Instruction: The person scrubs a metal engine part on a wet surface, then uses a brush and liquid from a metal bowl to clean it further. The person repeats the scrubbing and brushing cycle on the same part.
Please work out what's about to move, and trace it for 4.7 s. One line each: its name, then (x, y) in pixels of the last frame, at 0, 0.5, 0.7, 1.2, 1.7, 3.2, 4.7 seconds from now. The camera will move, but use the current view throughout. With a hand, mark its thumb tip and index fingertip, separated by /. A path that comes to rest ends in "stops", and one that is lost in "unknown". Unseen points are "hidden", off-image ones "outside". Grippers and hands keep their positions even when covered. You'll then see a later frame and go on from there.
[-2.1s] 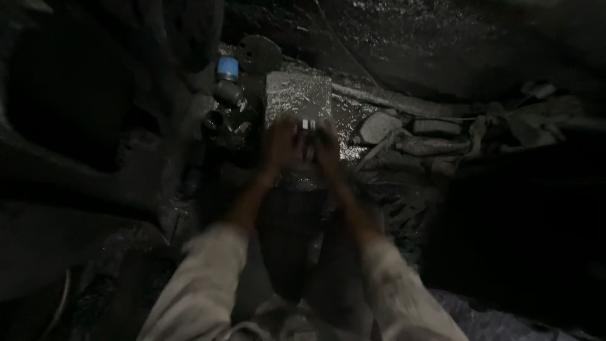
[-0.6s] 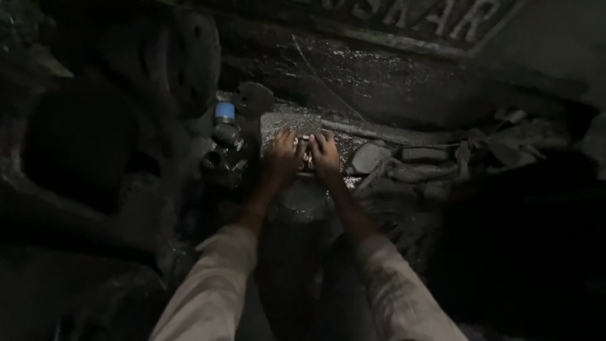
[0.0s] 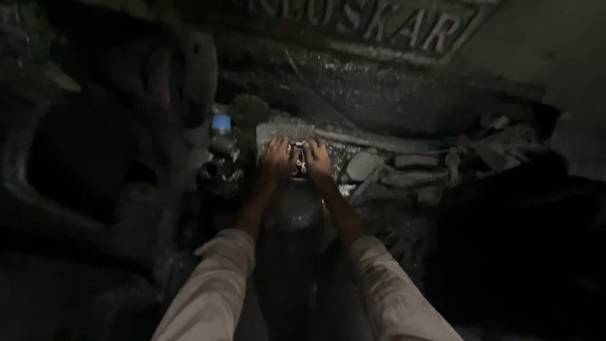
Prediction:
finned metal engine cylinder head: (298, 160) (296, 163) (293, 201) (295, 188) (296, 165) (301, 172) (294, 219)
left hand: (298, 144)/(287, 131) (294, 152)/(285, 141) (293, 190)/(288, 186) (293, 182)/(291, 170) (292, 151)/(286, 147) (299, 168)/(291, 157) (291, 205)/(286, 191)
right hand: (306, 147)/(306, 142) (304, 148)/(304, 143) (303, 188)/(303, 177) (307, 172)/(313, 165) (296, 157)/(304, 146) (308, 158)/(311, 148) (297, 202)/(301, 193)

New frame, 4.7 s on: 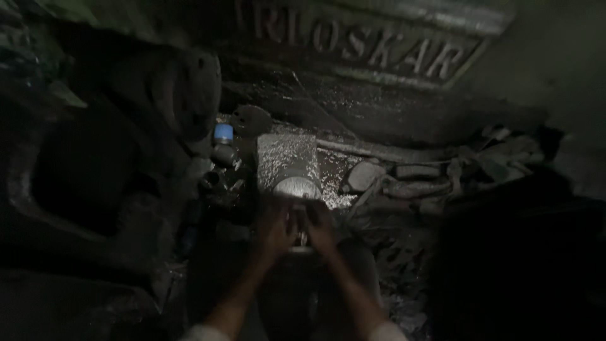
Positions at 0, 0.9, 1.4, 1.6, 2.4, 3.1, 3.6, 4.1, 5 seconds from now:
finned metal engine cylinder head: (297, 227) (299, 168) (299, 179) (298, 189) (297, 221) (301, 187) (299, 206) (300, 219) (287, 196)
left hand: (294, 213)/(290, 198) (298, 155)/(288, 144) (301, 164)/(293, 155) (298, 183)/(291, 172) (294, 207)/(290, 197) (298, 175)/(292, 170) (297, 192)/(294, 191) (296, 208)/(293, 197) (285, 183)/(281, 176)
right hand: (300, 210)/(305, 201) (303, 151)/(308, 145) (305, 163)/(311, 156) (302, 179)/(304, 176) (299, 208)/(307, 196) (302, 175)/(306, 164) (303, 188)/(308, 178) (305, 205)/(309, 195) (291, 186)/(294, 184)

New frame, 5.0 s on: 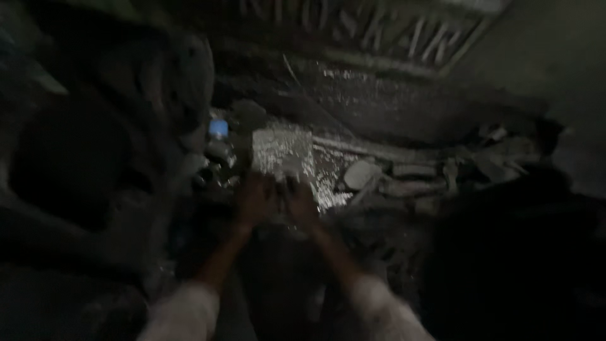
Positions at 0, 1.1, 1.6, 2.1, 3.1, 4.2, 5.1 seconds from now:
finned metal engine cylinder head: (280, 196) (278, 216) (281, 188) (283, 175) (290, 172) (286, 174) (297, 225)
left hand: (279, 182)/(274, 175) (275, 205)/(273, 196) (278, 179)/(275, 175) (283, 172)/(278, 165) (287, 162)/(280, 153) (279, 164)/(273, 163) (292, 213)/(292, 196)
right hand: (284, 185)/(288, 184) (283, 199)/(286, 205) (285, 177)/(289, 170) (287, 162)/(291, 153) (297, 160)/(299, 152) (289, 165)/(292, 157) (300, 207)/(309, 195)

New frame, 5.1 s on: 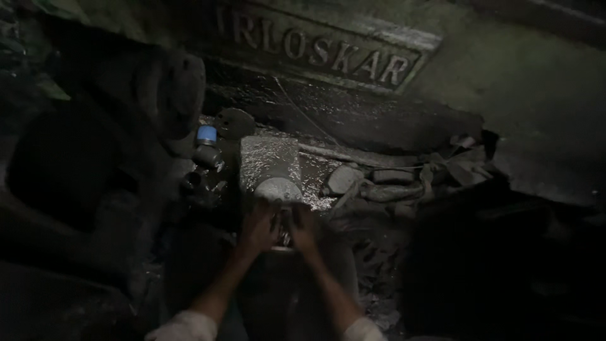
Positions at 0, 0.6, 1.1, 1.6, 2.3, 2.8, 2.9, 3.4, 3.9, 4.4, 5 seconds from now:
finned metal engine cylinder head: (282, 227) (283, 223) (284, 233) (281, 232) (283, 207) (282, 220) (283, 193) (278, 214) (280, 219) (280, 227) (282, 223)
left hand: (278, 215)/(278, 199) (282, 209)/(278, 200) (280, 218)/(280, 201) (278, 216)/(276, 202) (280, 196)/(278, 193) (279, 209)/(277, 194) (281, 182)/(277, 169) (279, 196)/(274, 185) (279, 207)/(275, 197) (275, 213)/(275, 200) (280, 208)/(276, 198)
right hand: (286, 210)/(294, 198) (290, 206)/(296, 196) (288, 217)/(293, 206) (285, 212)/(292, 202) (287, 191)/(291, 184) (285, 202)/(289, 195) (288, 177)/(292, 170) (286, 195)/(290, 187) (286, 202)/(291, 192) (283, 213)/(293, 199) (286, 205)/(290, 199)

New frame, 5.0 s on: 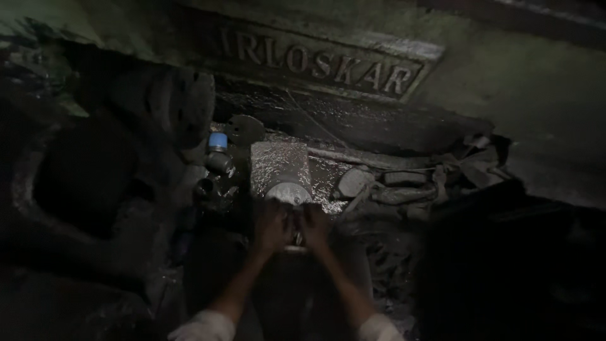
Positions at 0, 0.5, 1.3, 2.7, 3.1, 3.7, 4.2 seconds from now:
finned metal engine cylinder head: (294, 227) (294, 233) (291, 182) (291, 233) (290, 186) (290, 210) (291, 186)
left hand: (291, 213)/(287, 202) (291, 215)/(287, 201) (293, 168)/(283, 157) (288, 218)/(284, 206) (290, 178)/(283, 170) (287, 201)/(284, 195) (296, 170)/(288, 158)
right hand: (296, 209)/(301, 203) (296, 210)/(300, 202) (296, 168)/(302, 159) (295, 216)/(301, 207) (295, 174)/(300, 169) (295, 198)/(297, 189) (295, 168)/(299, 162)

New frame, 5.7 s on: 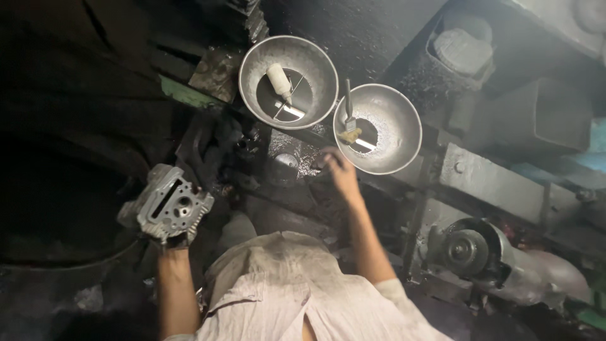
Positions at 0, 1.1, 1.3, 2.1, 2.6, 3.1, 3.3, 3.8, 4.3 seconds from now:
finned metal engine cylinder head: (170, 204) (198, 101) (223, 93) (260, 91) (262, 90) (260, 94) (256, 94) (256, 90) (260, 78)
dark-handled brush with pale bristles: (349, 114) (299, 109) (298, 108) (332, 52) (327, 61) (322, 66) (315, 95) (330, 55) (336, 74)
left hand: (156, 187)/(178, 173) (205, 86)/(227, 93) (223, 81)/(241, 87) (249, 97)/(246, 74) (282, 116)/(270, 77) (278, 121)/(268, 81) (273, 119)/(261, 89) (244, 98)/(258, 72) (277, 107)/(271, 67)
right hand: (327, 156)/(325, 151) (302, 119)/(304, 100) (296, 122)/(298, 105) (315, 59)/(321, 50) (314, 69)/(318, 61) (313, 77)/(314, 66) (311, 101)/(312, 94) (313, 64)/(319, 57) (318, 82)/(321, 75)

